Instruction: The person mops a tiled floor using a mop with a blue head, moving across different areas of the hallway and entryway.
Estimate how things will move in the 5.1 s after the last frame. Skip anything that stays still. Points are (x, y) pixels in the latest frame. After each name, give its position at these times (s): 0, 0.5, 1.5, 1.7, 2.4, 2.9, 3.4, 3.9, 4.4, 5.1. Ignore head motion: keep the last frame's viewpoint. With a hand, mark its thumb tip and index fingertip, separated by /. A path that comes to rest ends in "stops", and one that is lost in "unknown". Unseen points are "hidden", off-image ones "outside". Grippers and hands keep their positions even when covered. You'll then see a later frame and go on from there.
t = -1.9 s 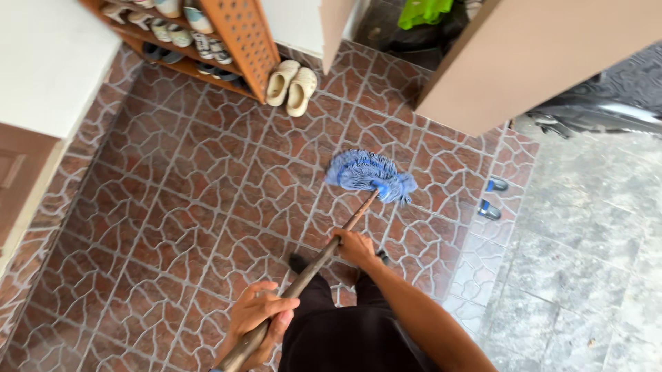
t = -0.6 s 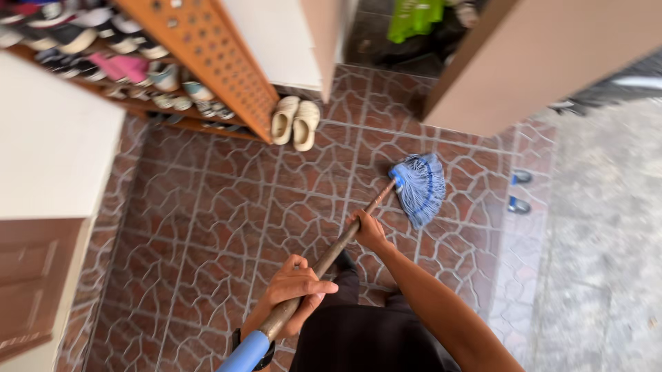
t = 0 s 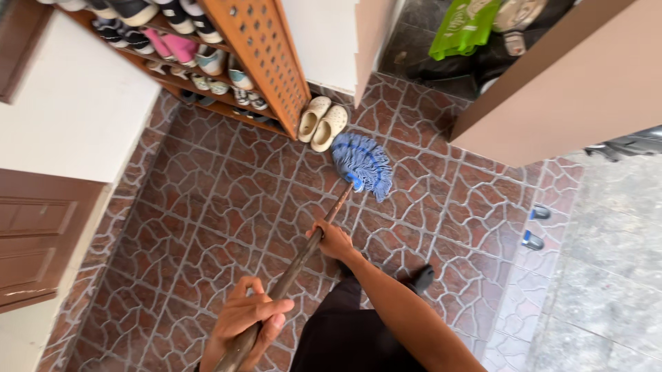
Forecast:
mop with blue head: (332, 215) (449, 214) (395, 195) (364, 176) (400, 170) (423, 156) (375, 162) (392, 187) (359, 214) (370, 237)
left hand: (284, 314)/(289, 305) (437, 303)/(440, 292) (366, 265)/(375, 264) (338, 258)/(347, 256) (385, 240)/(388, 237) (419, 229)/(423, 224) (403, 249)/(414, 239) (387, 276)/(392, 270) (329, 303)/(335, 304) (360, 341)/(370, 345)
right hand: (313, 236)/(316, 230) (419, 233)/(419, 223) (369, 208)/(373, 203) (343, 198)/(341, 185) (387, 196)/(378, 193) (404, 180)/(401, 174) (367, 187)/(364, 182) (382, 213)/(381, 206) (343, 230)/(351, 230) (350, 255)/(355, 252)

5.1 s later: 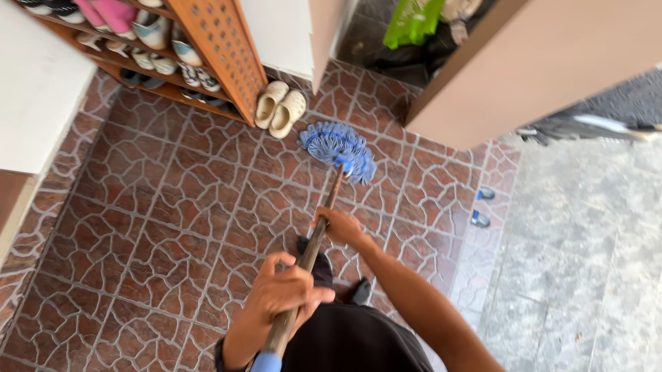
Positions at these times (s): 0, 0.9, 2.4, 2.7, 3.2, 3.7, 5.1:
mop with blue head: (330, 203) (413, 237) (355, 292) (405, 309) (323, 319) (174, 323) outside
left hand: (318, 296)/(328, 297) (389, 315)/(397, 318) outside outside outside outside outside
right hand: (313, 227)/(318, 224) (389, 246)/(391, 243) (340, 295)/(338, 288) (380, 309)/(384, 301) (313, 309)/(314, 305) (186, 315)/(192, 308) (313, 369)/(321, 369)

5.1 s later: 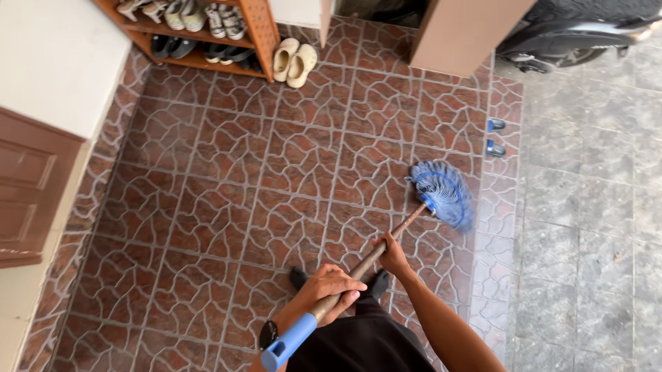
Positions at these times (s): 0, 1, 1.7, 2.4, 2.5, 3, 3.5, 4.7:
mop with blue head: (399, 228) (208, 278) (385, 277) (343, 301) (314, 305) (194, 343) outside outside
left hand: (358, 294)/(363, 288) outside outside outside outside outside outside outside
right hand: (371, 241)/(378, 239) (211, 300)/(220, 290) (370, 287)/(371, 277) (333, 301)/(336, 294) (310, 302)/(311, 296) (213, 344)/(210, 337) outside/(270, 364) outside

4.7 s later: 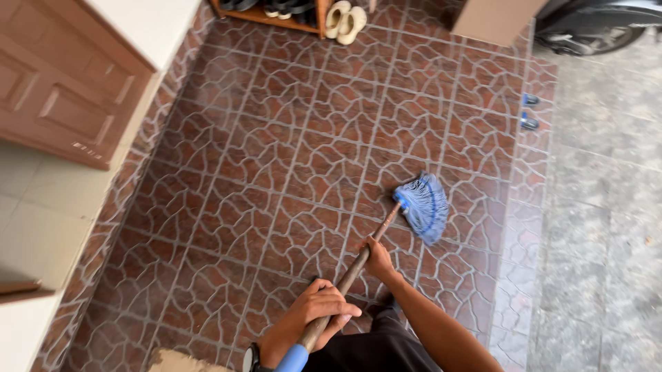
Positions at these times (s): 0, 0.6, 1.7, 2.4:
mop with blue head: (379, 234) (274, 261) (469, 293) (354, 269)
left hand: (349, 317)/(355, 313) outside outside outside
right hand: (361, 250)/(361, 246) (265, 284)/(273, 279) (441, 300)/(442, 294) (342, 275)/(341, 271)

